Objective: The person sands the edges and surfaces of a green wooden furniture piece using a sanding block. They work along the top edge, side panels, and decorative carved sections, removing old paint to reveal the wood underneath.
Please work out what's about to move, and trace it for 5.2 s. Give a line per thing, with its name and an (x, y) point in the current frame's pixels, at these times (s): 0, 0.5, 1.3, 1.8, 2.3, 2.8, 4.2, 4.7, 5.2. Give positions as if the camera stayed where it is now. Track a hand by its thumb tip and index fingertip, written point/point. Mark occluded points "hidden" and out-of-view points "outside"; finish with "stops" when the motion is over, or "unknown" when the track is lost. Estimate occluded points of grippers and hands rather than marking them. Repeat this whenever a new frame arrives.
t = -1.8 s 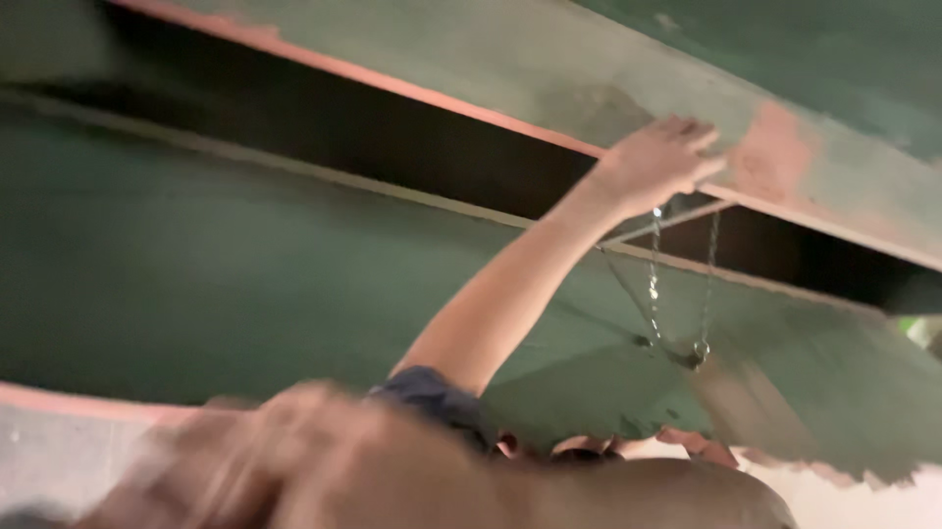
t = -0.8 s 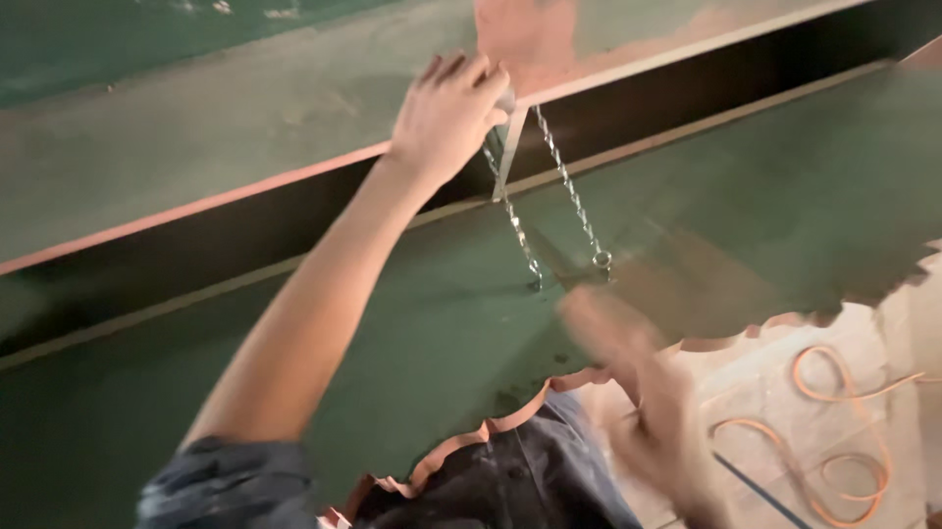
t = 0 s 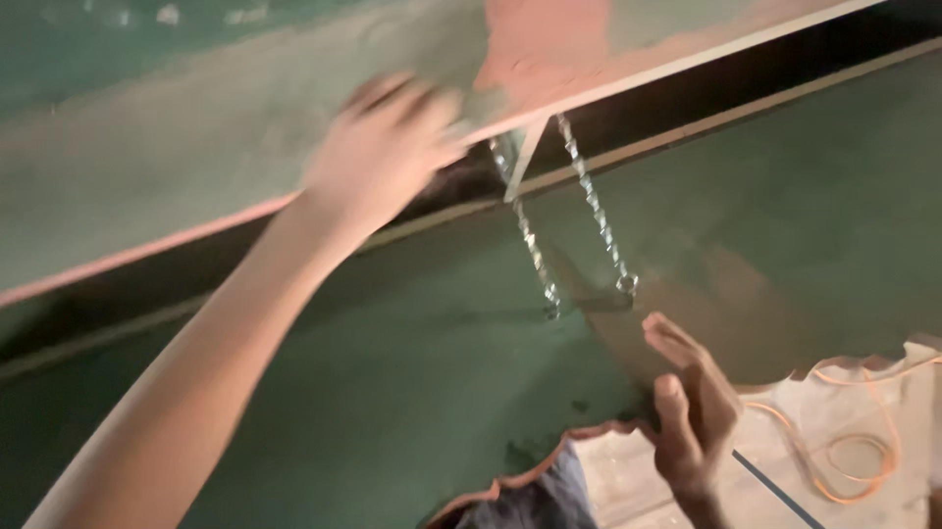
small grey folded sandpaper: (458, 132) (281, 195) (396, 207) (416, 149) (392, 158) (383, 162) (374, 171) (357, 173) (416, 145)
left hand: (452, 154)/(439, 114) (290, 198)/(248, 199) (405, 220)/(410, 220) (288, 262)/(245, 218) (244, 232)/(154, 159) (242, 240)/(153, 167) (142, 279)/(23, 202) (140, 273)/(20, 195) (139, 269)/(30, 188)
right hand: (671, 372)/(659, 329) (641, 371)/(626, 334) (466, 219)/(397, 202) (465, 166)/(410, 156) (439, 176)/(372, 163) (437, 183)/(371, 173) (415, 191)/(348, 181) (415, 197)/(335, 176) (457, 164)/(389, 146)

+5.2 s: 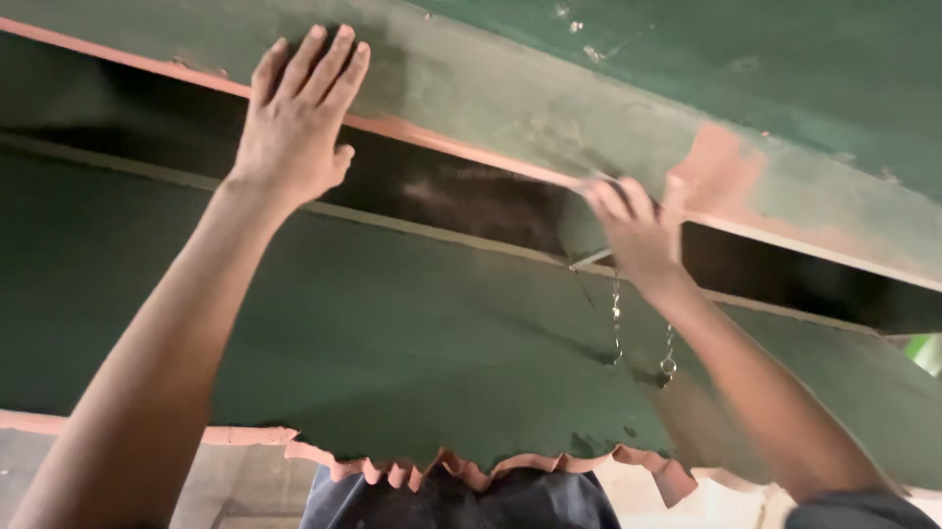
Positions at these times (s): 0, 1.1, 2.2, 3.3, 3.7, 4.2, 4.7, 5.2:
small grey folded sandpaper: (593, 184) (630, 192) (508, 163) (300, 74) (389, 118) (405, 125) (353, 121) (342, 101)
left hand: (345, 144)/(361, 44) (353, 149)/(361, 46) (346, 147)/(353, 44) (242, 134)/(238, 31) (187, 123)/(158, 5) (181, 114)/outside (173, 115)/outside (172, 117)/outside
right hand: (608, 212)/(579, 173) (613, 219)/(605, 181) (534, 183)/(483, 154) (350, 122)/(285, 88) (408, 133)/(364, 109) (419, 172)/(382, 121) (373, 136)/(355, 124) (339, 118)/(343, 77)

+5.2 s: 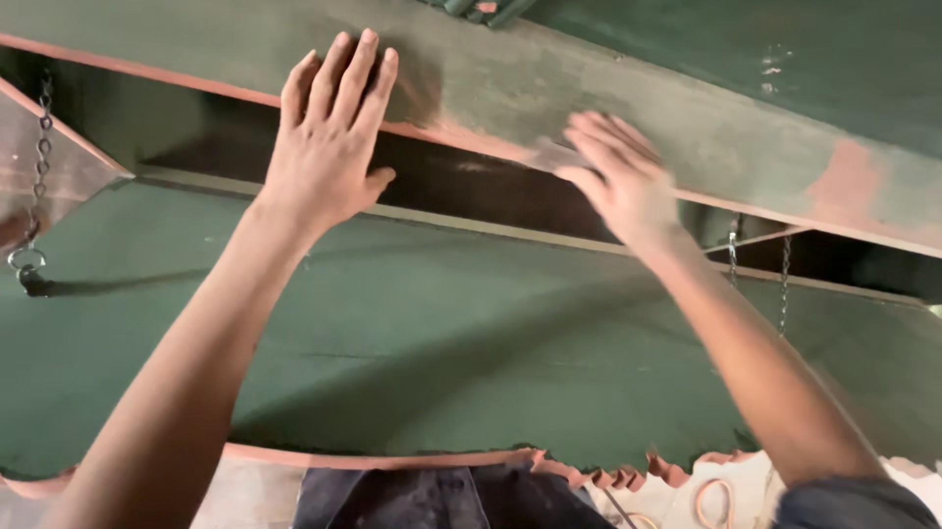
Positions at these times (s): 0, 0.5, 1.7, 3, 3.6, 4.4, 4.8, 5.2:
small grey folded sandpaper: (553, 154) (565, 165) (429, 135) (425, 126) (340, 108) (288, 92) (174, 68) (72, 24)
left hand: (385, 172)/(388, 53) (301, 138)/(296, 35) (301, 137)/(302, 22) (170, 109)/outside (145, 106)/outside (138, 109)/outside (75, 62)/outside outside
right hand: (547, 169)/(558, 133) (566, 170)/(579, 138) (446, 156)/(454, 113) (410, 144)/(427, 111) (336, 132)/(349, 78) (307, 125)/(327, 88) (194, 89)/(201, 54) (107, 68)/(120, 35)

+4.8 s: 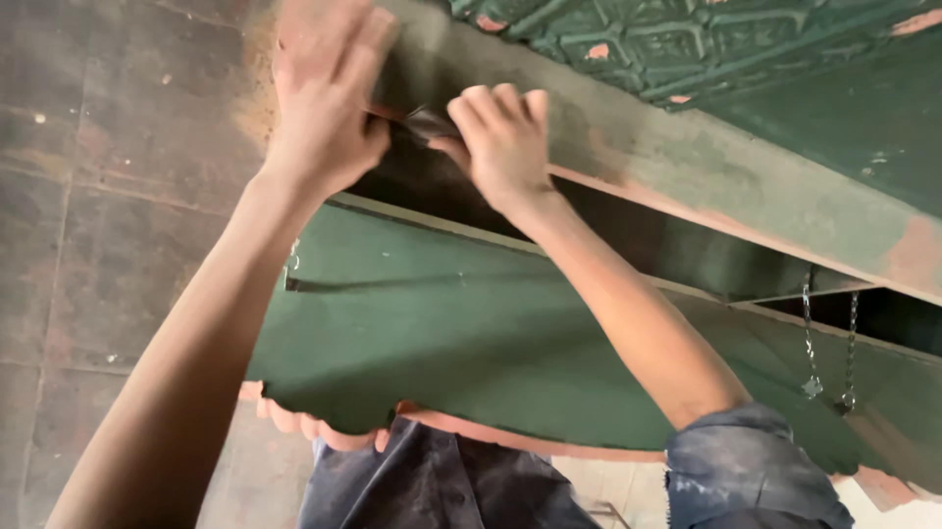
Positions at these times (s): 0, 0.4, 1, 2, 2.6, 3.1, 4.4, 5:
small grey folded sandpaper: (430, 123) (386, 91) (348, 95) (233, 53) (269, 76) (267, 67) hidden hidden
left hand: (372, 117)/(384, 21) (307, 75)/(249, 11) (287, 72)/(272, 29) (180, 69)/(257, 66) (193, 69)/(258, 66) (199, 66)/(261, 61) (219, 62)/(264, 54) (224, 58)/(279, 63)
right hand: (435, 139)/(457, 115) (396, 123)/(420, 101) (377, 123)/(391, 98) (251, 77)/(266, 58) (275, 96)/(293, 72) (285, 92)/(298, 68) outside/(314, 4) (435, 135)/(391, 125)

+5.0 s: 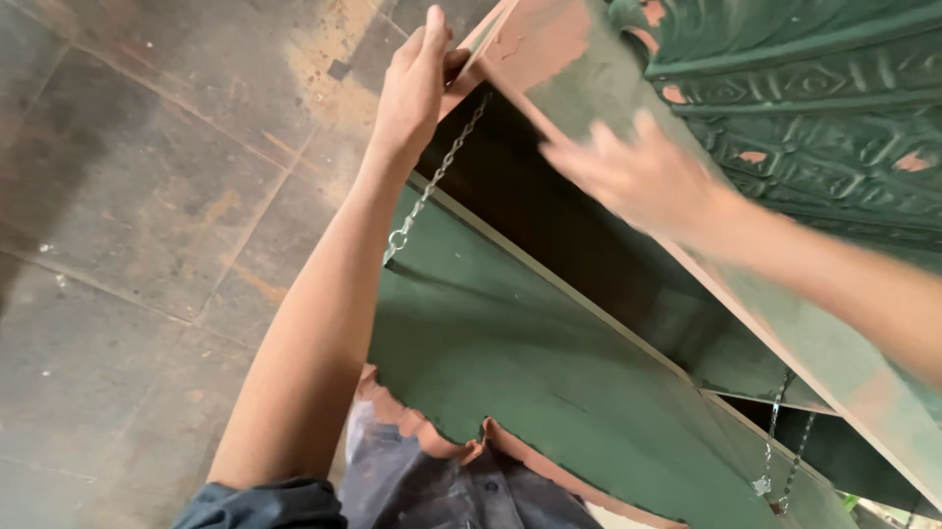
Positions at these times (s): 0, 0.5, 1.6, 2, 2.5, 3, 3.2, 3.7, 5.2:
small grey folded sandpaper: hidden (623, 198) hidden hidden (677, 270) (584, 136) (572, 150) hidden hidden
left hand: (433, 16)/(459, 39) (454, 40)/(459, 76) (484, 48)/(486, 40) (445, 38)/(486, 45) (690, 280)/(667, 243) (565, 167)/(601, 104) (560, 179)/(583, 136) (611, 196)/(666, 157) (718, 308)/(760, 270)
right hand: (599, 173)/(563, 148) (634, 214)/(612, 188) (576, 130)/(550, 106) (710, 253)/(662, 231) (675, 301)/(685, 257) (726, 297)/(761, 263) (770, 285)/(819, 262) (785, 301)/(817, 279) (809, 316)/(817, 296)

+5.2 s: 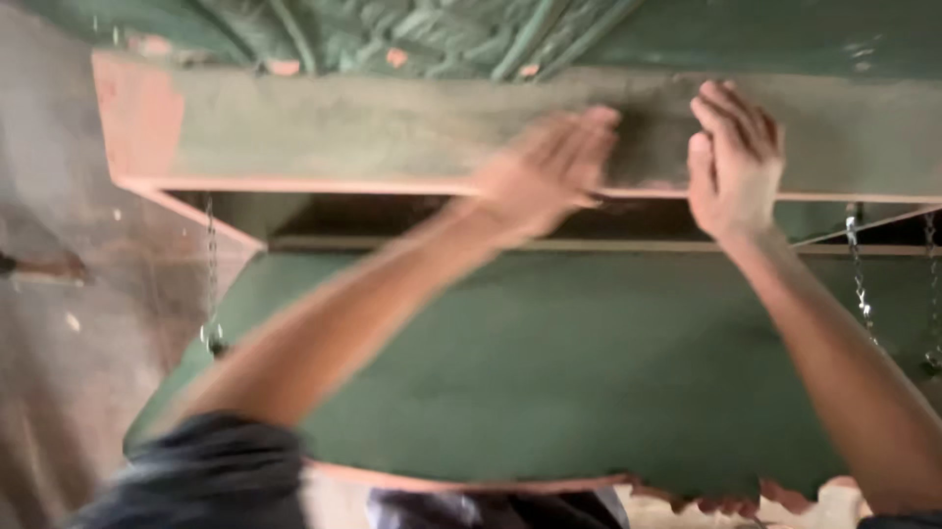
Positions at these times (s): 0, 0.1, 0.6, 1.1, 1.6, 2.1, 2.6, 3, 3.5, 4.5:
small grey folded sandpaper: hidden hidden (421, 178) hidden hidden hidden (680, 183) hidden hidden hidden
left hand: (581, 196)/(595, 126) (405, 187)/(404, 121) (398, 191)/(387, 134) (463, 185)/(470, 135) (626, 202)/(651, 136) (679, 202)/(704, 134) (674, 195)/(702, 123) (808, 205)/(847, 138) (939, 209)/outside (937, 209)/outside
right hand: (700, 135)/(698, 103) (711, 130)/(710, 105) (692, 134)/(704, 100) (675, 137)/(695, 103) (882, 189)/(883, 162) outside outside outside outside outside

